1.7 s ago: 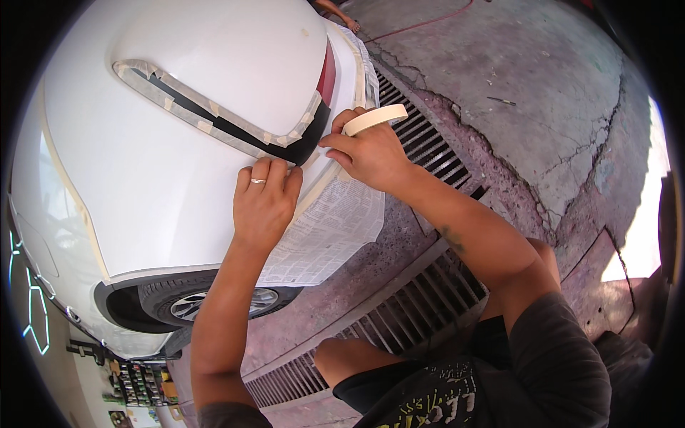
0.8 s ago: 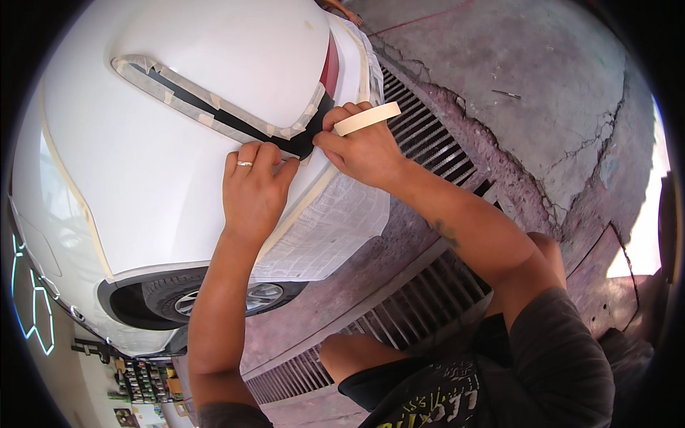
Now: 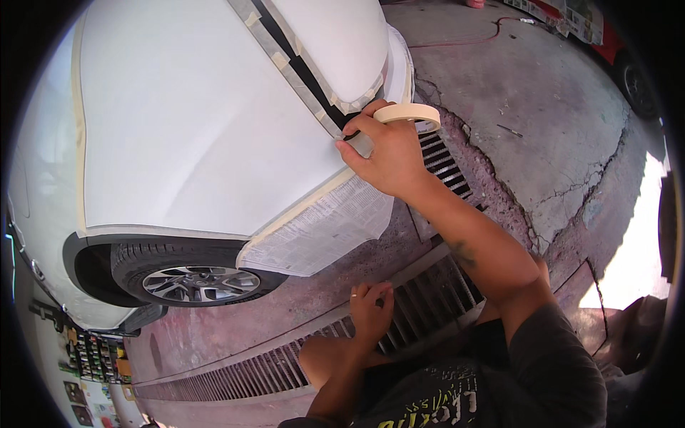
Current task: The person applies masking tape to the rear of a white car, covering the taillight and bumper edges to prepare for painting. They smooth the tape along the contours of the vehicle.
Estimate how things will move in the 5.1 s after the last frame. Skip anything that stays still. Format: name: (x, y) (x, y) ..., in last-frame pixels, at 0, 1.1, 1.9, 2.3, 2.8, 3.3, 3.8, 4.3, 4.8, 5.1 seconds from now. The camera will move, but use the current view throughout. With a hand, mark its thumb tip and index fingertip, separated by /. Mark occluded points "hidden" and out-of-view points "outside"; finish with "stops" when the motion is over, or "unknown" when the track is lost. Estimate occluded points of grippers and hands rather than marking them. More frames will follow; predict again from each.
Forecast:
roll of beige masking tape: (408, 117) (415, 114) (424, 115) (418, 117) (416, 116) (410, 105) (422, 111) (423, 119) (413, 124) (414, 113)
left hand: (387, 291)/(387, 285) (405, 285)/(400, 272) stops
right hand: (343, 146)/(350, 136) (360, 133)/(360, 127) (359, 130)/(363, 116) (357, 134)/(361, 123) (356, 132)/(360, 128) (353, 130)/(358, 121) (362, 137)/(364, 124) (364, 143)/(371, 131) (374, 147)/(360, 142) (374, 141)/(361, 136)

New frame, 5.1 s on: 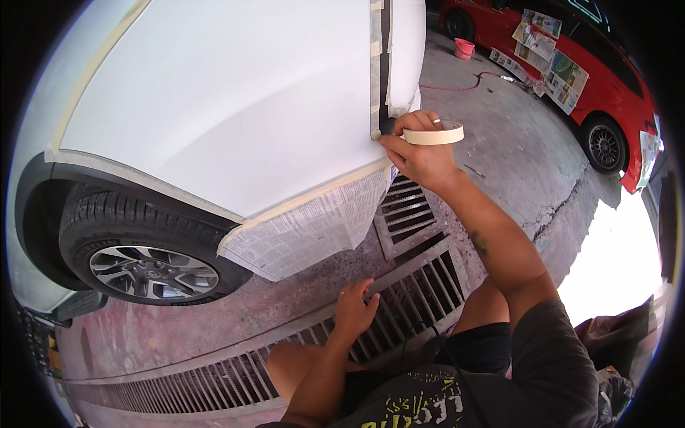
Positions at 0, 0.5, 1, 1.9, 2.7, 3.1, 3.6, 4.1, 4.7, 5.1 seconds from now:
roll of beige masking tape: (433, 134) (433, 128) (444, 127) (459, 120) (438, 131) (451, 128) (434, 125) (431, 122) (444, 128) (444, 145)
right hand: (391, 150)/(383, 141) (389, 142)/(389, 138) (394, 144)/(398, 138) (390, 138)/(420, 133) (384, 146)/(400, 147) (388, 140)/(411, 143) (385, 143)/(394, 148) (380, 139)/(391, 139) (369, 143)/(406, 140) (380, 131)/(409, 145)

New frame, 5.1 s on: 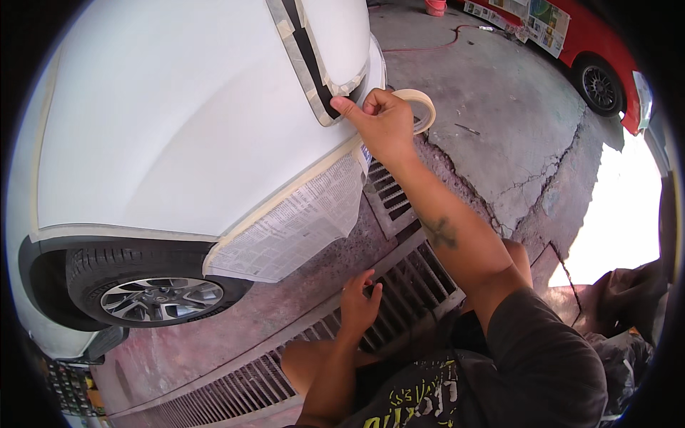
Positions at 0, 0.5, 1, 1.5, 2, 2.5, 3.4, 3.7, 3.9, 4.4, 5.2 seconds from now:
roll of beige masking tape: (412, 111) (398, 233) (398, 208) (382, 202) (396, 173) (373, 233) (404, 142) (376, 113) (369, 93) (359, 114) (348, 112)
left hand: (379, 286)/(371, 272) (304, 153)/(302, 119) (315, 121)/(349, 77) (334, 200)/(327, 191) (397, 203)/(392, 162) (373, 256)/(358, 239) (295, 42)/(281, 40) outside outside outside outside
right hand: (334, 112)/(372, 119) (389, 232)/(397, 206) (396, 219)/(394, 205) (384, 219)/(378, 210) (397, 214)/(390, 197) (382, 259)/(376, 254) (374, 174)/(368, 131) (359, 123)/(345, 93) (352, 91)/(335, 64) (337, 112)/(316, 87) (326, 112)/(305, 89)

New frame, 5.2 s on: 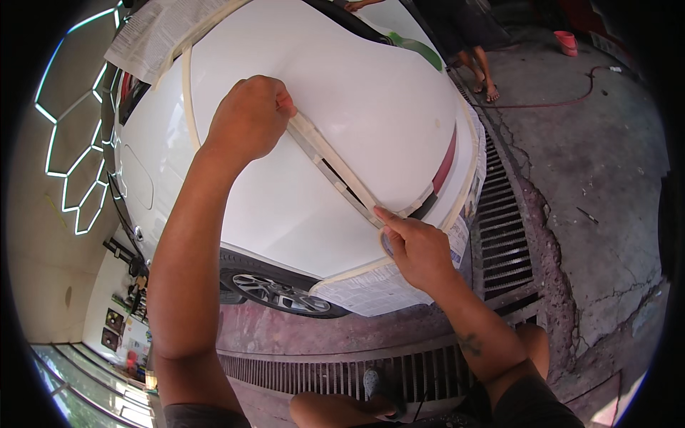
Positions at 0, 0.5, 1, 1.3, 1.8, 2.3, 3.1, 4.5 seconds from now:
left hand: (287, 110)/(277, 111) (272, 128)/(290, 102) (297, 157)/(312, 120) (274, 142)/(283, 99) (299, 162)/(313, 124) (309, 167)/(319, 127) (334, 203)/(346, 158) (360, 250)/(384, 209)
right hand: (390, 230)/(379, 209) (384, 236)/(375, 214) (381, 236)/(374, 212) (383, 238)/(376, 213) (375, 252)/(368, 220) (394, 254)/(379, 213) (395, 249)/(381, 211) (410, 268)/(404, 231)

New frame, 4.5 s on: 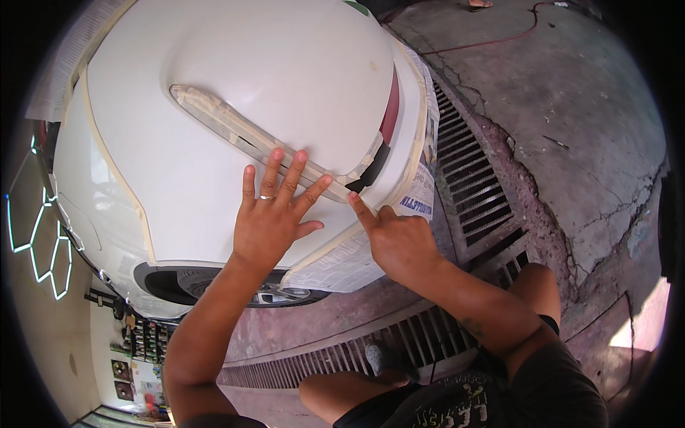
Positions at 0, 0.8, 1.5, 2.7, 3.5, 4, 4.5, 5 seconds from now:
roll of beige masking tape: hidden (348, 306) (389, 250) (367, 232) hidden hidden (378, 226) (401, 237)
left hand: (318, 228)/(332, 176) (339, 236)/(359, 186) (355, 259)/(356, 241) (235, 133)/(227, 123) (271, 183)/(249, 131) (333, 222)/(322, 175) (336, 226)/(335, 181) (332, 228)/(334, 180)
right hand: (379, 235)/(360, 195) (349, 298)/(328, 284) (394, 284)/(382, 245) (358, 233)/(342, 202) (354, 230)/(339, 193) (363, 232)/(342, 191) (367, 239)/(356, 211) (392, 256)/(374, 229)

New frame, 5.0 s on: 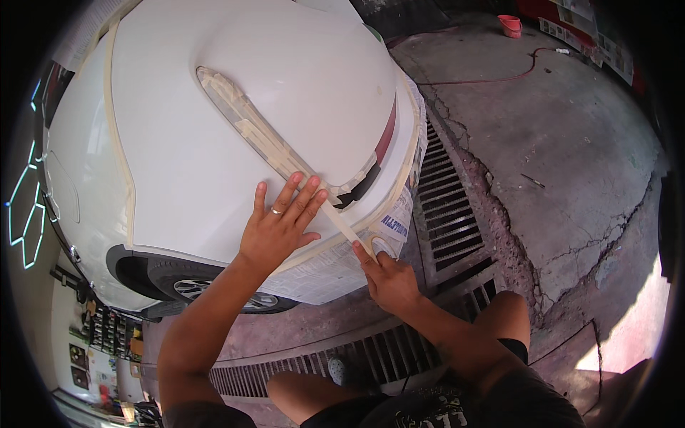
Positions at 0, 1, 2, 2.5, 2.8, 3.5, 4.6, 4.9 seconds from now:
roll of beige masking tape: (378, 254) (372, 243) (399, 301) (391, 314) (387, 322) (406, 295) (565, 313) (521, 305)
left hand: (312, 238)/(322, 193) (323, 237)/(339, 206) (326, 219)/(302, 181) (304, 193)/(222, 160) (274, 193)/(204, 166) (371, 239)/(365, 202) (392, 222)/(385, 205) (393, 226)/(388, 209)
right hand: (367, 271)/(354, 244) (367, 247)/(356, 221) (387, 310)/(382, 307) (385, 324)/(381, 321) (377, 332)/(377, 309) (404, 305)/(412, 284) (561, 353)/(597, 283) (514, 307)/(519, 293)

